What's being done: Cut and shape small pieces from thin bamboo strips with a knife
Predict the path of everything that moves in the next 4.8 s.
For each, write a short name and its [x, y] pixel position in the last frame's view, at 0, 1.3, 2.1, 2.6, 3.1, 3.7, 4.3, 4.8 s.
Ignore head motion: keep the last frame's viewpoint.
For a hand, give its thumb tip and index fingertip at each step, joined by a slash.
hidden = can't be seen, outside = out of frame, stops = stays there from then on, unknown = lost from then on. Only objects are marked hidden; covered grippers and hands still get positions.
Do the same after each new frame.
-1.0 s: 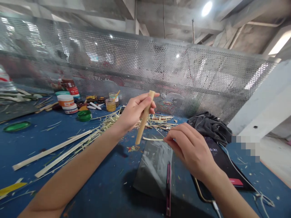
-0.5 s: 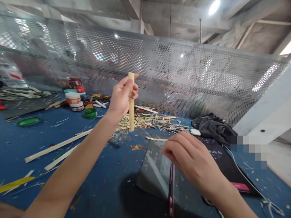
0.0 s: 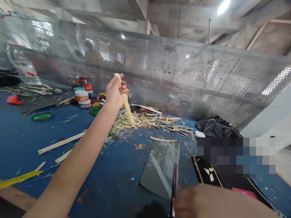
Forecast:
wide flat bamboo strip: [125, 101] [178, 113] [187, 132] [183, 143] [188, 140] [195, 136] [166, 138] [169, 186]
pink and black utility knife: [174, 189] [174, 189] [174, 189] [174, 189] [174, 189] [174, 189] [174, 189] [199, 213]
left hand: [119, 78]/[124, 76] [152, 90]/[151, 89] [153, 96]/[152, 94] [161, 105]/[161, 105] [158, 138]/[158, 135] [157, 129]/[156, 127] [175, 143]/[173, 149] [176, 187]/[169, 201]

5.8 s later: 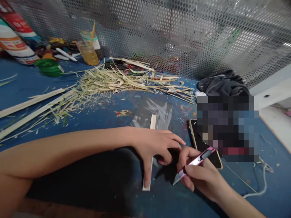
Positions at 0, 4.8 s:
wide flat bamboo strip: [151, 151] [152, 165]
pink and black utility knife: [195, 165] [183, 196]
left hand: [149, 190]/[153, 167] [163, 168]/[179, 168]
right hand: [186, 168]/[184, 168] [165, 181]/[166, 191]

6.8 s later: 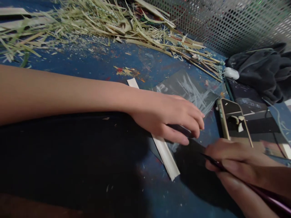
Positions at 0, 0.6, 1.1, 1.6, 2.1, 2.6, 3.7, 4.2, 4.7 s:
wide flat bamboo strip: [158, 139] [154, 140] [147, 160] [160, 138] [147, 160] [143, 166] [147, 154] [144, 153] [150, 149]
pink and black utility knife: [252, 188] [287, 205] [277, 199] [269, 194] [281, 182] hidden outside hidden hidden
left hand: [188, 142]/[196, 145] [156, 169]/[156, 174] [162, 197]/[169, 181] [176, 199]/[159, 167] [158, 202]/[153, 192] [172, 139]/[188, 143] [185, 153]/[195, 136] [188, 147]/[192, 139] [149, 190]/[155, 180]
right hand: [213, 159]/[209, 165] [200, 140]/[199, 132] unknown

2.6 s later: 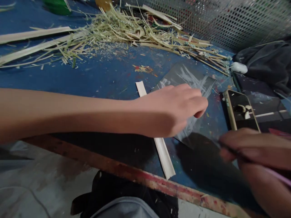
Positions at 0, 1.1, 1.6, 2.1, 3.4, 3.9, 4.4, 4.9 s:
wide flat bamboo strip: [158, 139] [159, 135] [157, 134] [162, 131] [167, 136] [168, 137] [166, 131] [165, 132]
pink and black utility knife: hidden [201, 183] [220, 198] outside [205, 217] [215, 192] [223, 171] [230, 153]
left hand: [181, 118]/[195, 121] [193, 131]/[202, 120] [195, 125]/[199, 121] [165, 152]/[169, 146] [166, 150]/[166, 144] [166, 152]/[167, 144] [165, 152]/[165, 142] [174, 162]/[165, 146]

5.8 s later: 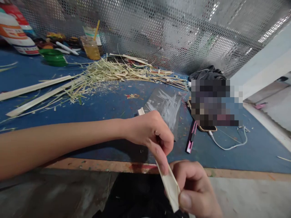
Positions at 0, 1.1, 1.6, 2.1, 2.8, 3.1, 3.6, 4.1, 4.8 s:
wide flat bamboo strip: [159, 165] [191, 104] [187, 106] [159, 122] [161, 146] [181, 142] [177, 121] [198, 144] [193, 123]
left hand: [176, 177]/[158, 158] [181, 114]/[174, 125] [176, 115]/[167, 127] [161, 113]/[154, 115] [166, 133]/[153, 132] [176, 145]/[159, 142] [172, 117]/[170, 118] [197, 149]/[177, 159] [190, 127]/[174, 149]

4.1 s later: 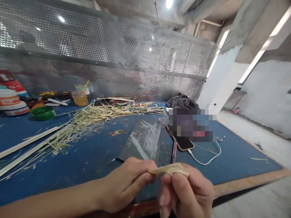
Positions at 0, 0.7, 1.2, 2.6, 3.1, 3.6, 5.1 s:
wide flat bamboo strip: [154, 171] [147, 157] [136, 159] [104, 123] [114, 153] [123, 142] [123, 142]
thin flexible bamboo layer: hidden [156, 177] [148, 151] [102, 206] [149, 149] [155, 145] [173, 176]
left hand: [155, 176]/[152, 190] [147, 160]/[145, 181] [145, 140]/[148, 154] [103, 100]/[98, 110] [143, 131]/[143, 131] [123, 146]/[147, 149] [174, 181]/[172, 187]
right hand: [172, 171]/[159, 184] [156, 192]/[140, 190] [150, 160]/[141, 167] outside [154, 171]/[142, 175] [160, 168]/[158, 169] [177, 182]/[179, 175]

